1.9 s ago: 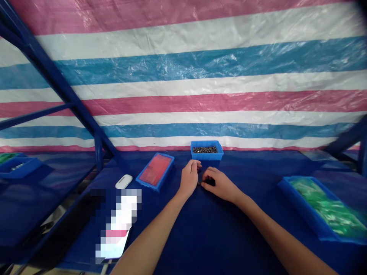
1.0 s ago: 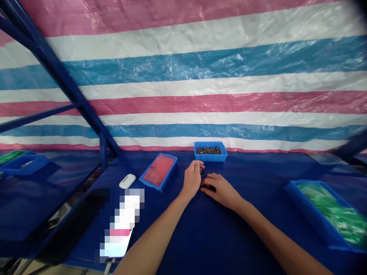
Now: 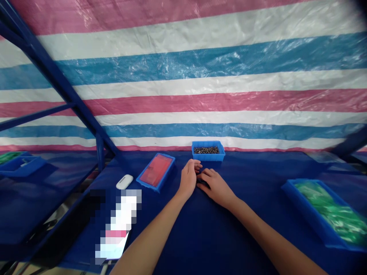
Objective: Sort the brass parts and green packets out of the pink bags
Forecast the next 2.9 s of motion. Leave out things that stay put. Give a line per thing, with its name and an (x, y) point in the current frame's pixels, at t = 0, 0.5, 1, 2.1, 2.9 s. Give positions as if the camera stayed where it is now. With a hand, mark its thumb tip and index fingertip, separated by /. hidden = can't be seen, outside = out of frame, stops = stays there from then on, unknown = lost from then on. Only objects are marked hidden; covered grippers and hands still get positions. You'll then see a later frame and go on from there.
right hand: (198, 184)/(195, 181) (200, 181)/(200, 181) (206, 176)/(204, 171) (216, 163)/(221, 154) (199, 192)/(198, 192)

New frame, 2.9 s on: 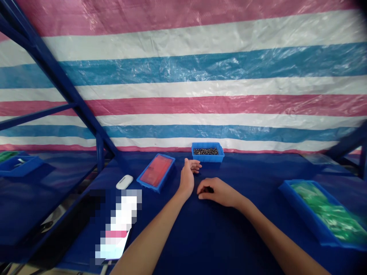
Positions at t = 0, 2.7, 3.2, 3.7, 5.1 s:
small blue plastic tray: (156, 172) (156, 168) (160, 171) (170, 186) (163, 161)
large blue plastic tray: (325, 212) (325, 212) (325, 212) (325, 212) (251, 174)
bunch of pink bags: (156, 170) (157, 164) (160, 169) (171, 183) (202, 185)
bunch of green packets: (327, 211) (327, 211) (327, 211) (327, 211) (238, 203)
left hand: (186, 158)/(200, 164) (178, 172)/(174, 163) (165, 182)/(149, 166) (180, 198)/(153, 181) (166, 187)/(172, 167)

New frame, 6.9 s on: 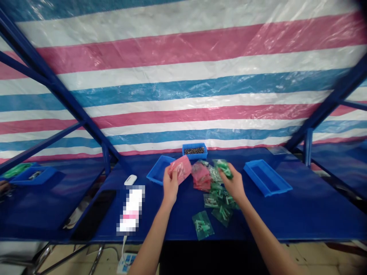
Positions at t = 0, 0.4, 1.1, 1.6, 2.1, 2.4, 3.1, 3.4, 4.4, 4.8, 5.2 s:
bunch of pink bags: (181, 169) (184, 185) (184, 187) (183, 182) (182, 181) (182, 181) (180, 176) (179, 176) (189, 165) (187, 166) (183, 167)
bunch of pink bags: (201, 176) (201, 176) (208, 164) (213, 171) (206, 180) (206, 180) (202, 179) (200, 185) (207, 173) (210, 169) (208, 178)
bunch of green packets: (221, 180) (221, 186) (221, 193) (221, 193) (227, 185) (225, 189) (209, 168) (199, 167) (203, 180) (219, 171) (209, 173)
left hand: (176, 169)/(176, 166) (179, 190)/(174, 183) (202, 212)/(192, 191) (191, 197)/(181, 181) (188, 197)/(183, 182) (200, 205)/(188, 183) (203, 207)/(189, 182) (201, 204)/(182, 180) (193, 197)/(191, 180) stops
right hand: (220, 171)/(219, 165) (218, 182)/(222, 168) (212, 166)/(209, 160) (216, 165)/(218, 164) (228, 175)/(230, 168) (218, 180)/(221, 167) (213, 169)/(211, 159) (209, 177)/(199, 174) (206, 192)/(200, 176) (228, 178)/(222, 165) (213, 188)/(208, 178)

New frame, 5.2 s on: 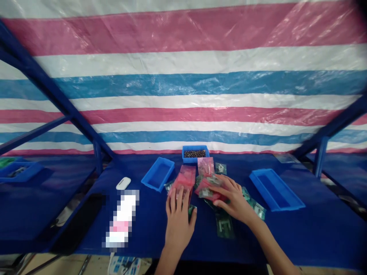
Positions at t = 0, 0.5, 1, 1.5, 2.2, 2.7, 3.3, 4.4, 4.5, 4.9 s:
blue plastic tray for brass parts: (196, 154) (195, 154) (210, 148) (215, 173) (198, 190) (203, 182) (207, 147) (194, 154) stops
bunch of pink bags: (184, 180) (177, 188) (177, 188) (177, 188) (177, 188) (177, 188) (177, 188) (178, 187) (178, 187) (188, 178)
bunch of pink bags: (210, 189) (213, 195) (213, 195) (213, 195) (213, 195) (213, 195) (213, 195) (211, 202) stops
bunch of green packets: (213, 186) (249, 213) stops
heap of brass parts: (195, 154) (194, 154) (209, 147) (215, 173) hidden hidden hidden hidden hidden (192, 193)
right hand: (215, 200)/(210, 189) (203, 152)/(207, 155) (219, 143)/(223, 150) (230, 170)/(236, 183) (205, 209)/(201, 213) (208, 201)/(207, 205) (218, 144)/(220, 147) (204, 182)/(203, 175) stops

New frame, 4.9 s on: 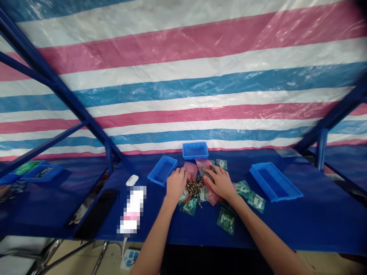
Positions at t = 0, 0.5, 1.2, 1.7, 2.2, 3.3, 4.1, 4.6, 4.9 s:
bunch of pink bags: (189, 170) (187, 170) (186, 173) (187, 173) (189, 171) (188, 172) (182, 182) stops
bunch of pink bags: (212, 194) (224, 185) (215, 191) (215, 191) (219, 184) (214, 185) stops
bunch of green packets: (243, 189) (243, 189) (243, 189) (243, 189) (243, 189) (240, 187) (231, 193) stops
green packet: (226, 221) (226, 221) (226, 221) (226, 221) (226, 221) (226, 221) (216, 221) (229, 217) (205, 218)
left hand: (186, 173)/(185, 172) (187, 177)/(189, 170) (185, 179)/(187, 172) (191, 182)/(190, 173) (186, 177)/(189, 173) (189, 190)/(190, 177) (192, 215)/(193, 201) (202, 220)/(206, 215) (208, 222)/(209, 223)
right hand: (206, 177)/(205, 170) (193, 195)/(192, 179) (203, 169)/(203, 172) (209, 164)/(208, 164) (208, 182)/(205, 177) (233, 204)/(235, 190) (216, 241)/(214, 217) (236, 214)/(233, 213) (212, 216)/(210, 215)

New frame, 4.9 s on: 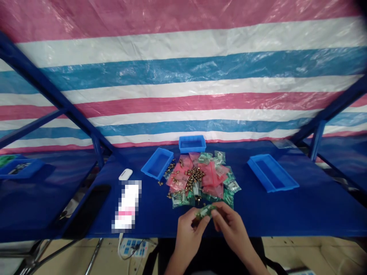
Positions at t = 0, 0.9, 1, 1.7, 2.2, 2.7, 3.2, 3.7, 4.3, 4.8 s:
green packet: (204, 212) (261, 173) (261, 176) (261, 176) (261, 176) hidden hidden hidden hidden hidden
green packet: (228, 199) (228, 199) (228, 199) (234, 206) (212, 214) (261, 181) (263, 183) (263, 183) hidden hidden
green packet: hidden (237, 189) (237, 189) (237, 189) (237, 189) (237, 189) (230, 191) (213, 214) (262, 180) (263, 181)
left hand: (208, 216)/(208, 216) (201, 215)/(202, 207) (200, 212)/(203, 207) (196, 210)/(195, 199) (211, 216)/(211, 213) (177, 206)/(177, 197) (178, 207)/(170, 194) (212, 214)/(213, 221) (180, 209)/(183, 202) (186, 210)/(188, 202)
right hand: (212, 210)/(209, 209) (255, 188)/(258, 180) (246, 195)/(249, 185) (238, 209)/(235, 202) (216, 216)/(214, 214) (257, 191)/(261, 185) (230, 197)/(227, 189) (213, 215)/(209, 213) (264, 190)/(263, 184) (233, 201)/(230, 193)

